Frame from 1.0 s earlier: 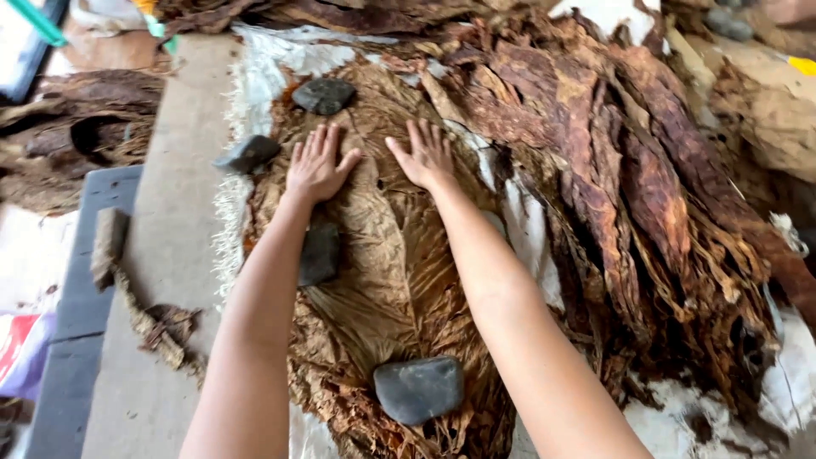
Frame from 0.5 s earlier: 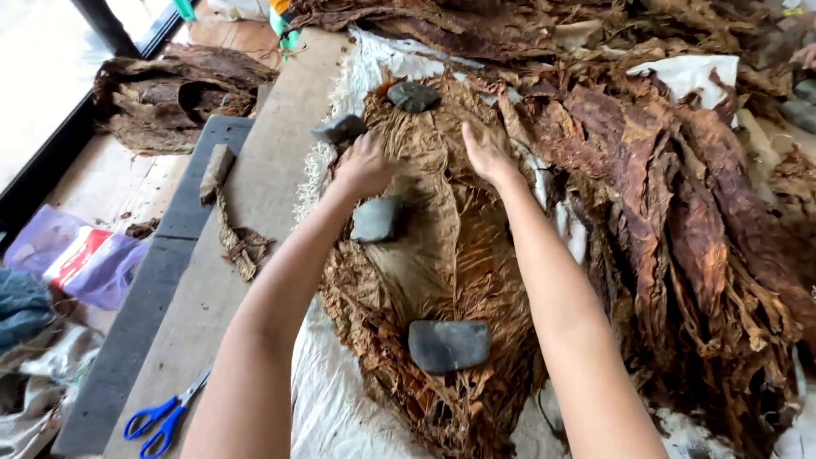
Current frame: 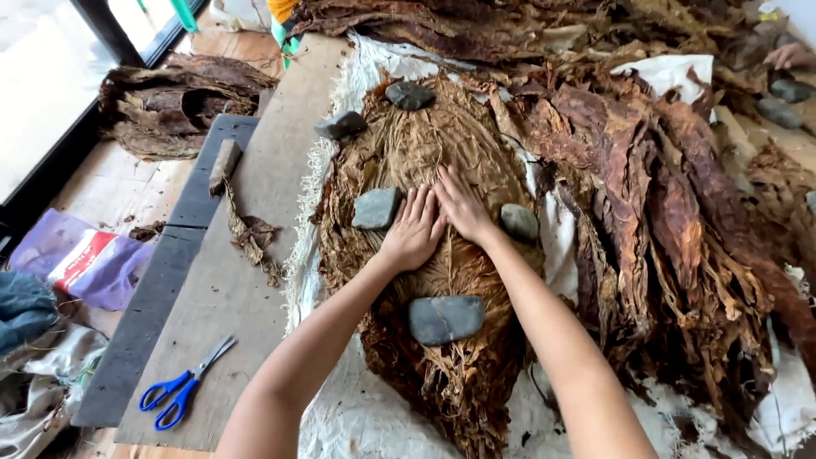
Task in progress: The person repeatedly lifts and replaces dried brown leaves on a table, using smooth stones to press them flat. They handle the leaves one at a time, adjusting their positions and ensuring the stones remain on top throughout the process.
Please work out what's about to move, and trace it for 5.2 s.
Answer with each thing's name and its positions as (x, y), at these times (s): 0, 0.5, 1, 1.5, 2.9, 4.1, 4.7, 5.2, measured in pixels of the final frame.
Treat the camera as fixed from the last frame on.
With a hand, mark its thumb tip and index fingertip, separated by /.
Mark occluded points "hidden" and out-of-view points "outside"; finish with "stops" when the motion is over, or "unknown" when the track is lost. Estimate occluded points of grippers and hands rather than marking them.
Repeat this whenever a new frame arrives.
large oblong gray stone: (446, 319) (446, 319) (446, 319) (446, 319) (447, 303) (474, 306) (474, 287) (454, 306)
left hand: (449, 222)/(433, 194) (449, 271)/(441, 222) (448, 275)/(439, 226) (410, 294)/(418, 259) (449, 345)/(433, 286) (472, 343)/(472, 263) (406, 328)/(414, 322) (382, 300)/(387, 298)
right hand: (438, 189)/(437, 169) (459, 262)/(468, 225) (461, 261)/(468, 226) (493, 331)/(487, 290) (492, 408)/(458, 339) (528, 367)/(519, 348) (465, 321)/(470, 269) (439, 319)/(439, 271)

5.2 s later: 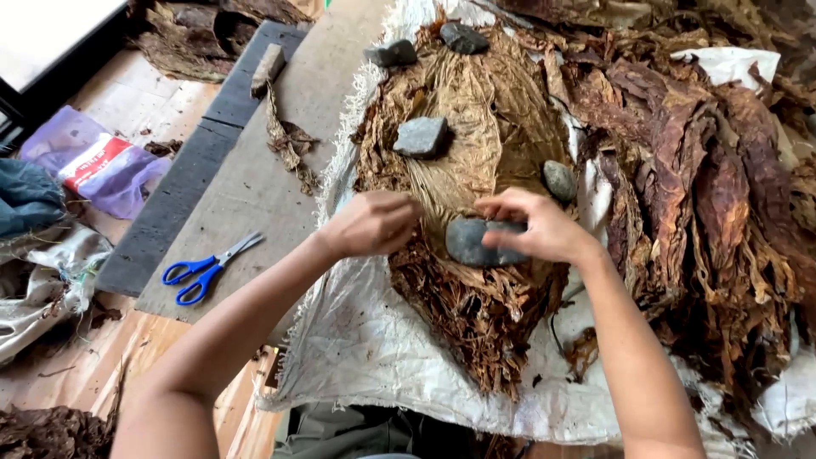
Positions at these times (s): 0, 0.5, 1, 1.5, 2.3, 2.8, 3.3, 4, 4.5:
long dark brown dried leaf: hidden hidden hidden hidden hidden hidden (681, 194) (587, 5) (526, 95)
left hand: (416, 223)/(420, 223) (410, 161)/(403, 166) (428, 101)/(418, 99) (403, 84)/(402, 90) (495, 87)/(489, 70) (464, 77)/(447, 83) (455, 93)/(463, 82) (544, 119)/(536, 122) (283, 199)/(308, 207)
right hand: (475, 246)/(475, 207) (540, 219)/(520, 198) (525, 229)/(522, 201) (521, 233)/(524, 202) (524, 234)/(523, 206) (525, 258)/(526, 218) (701, 158)/(712, 153) (650, 21)/(649, 3) (575, 143)/(586, 133)

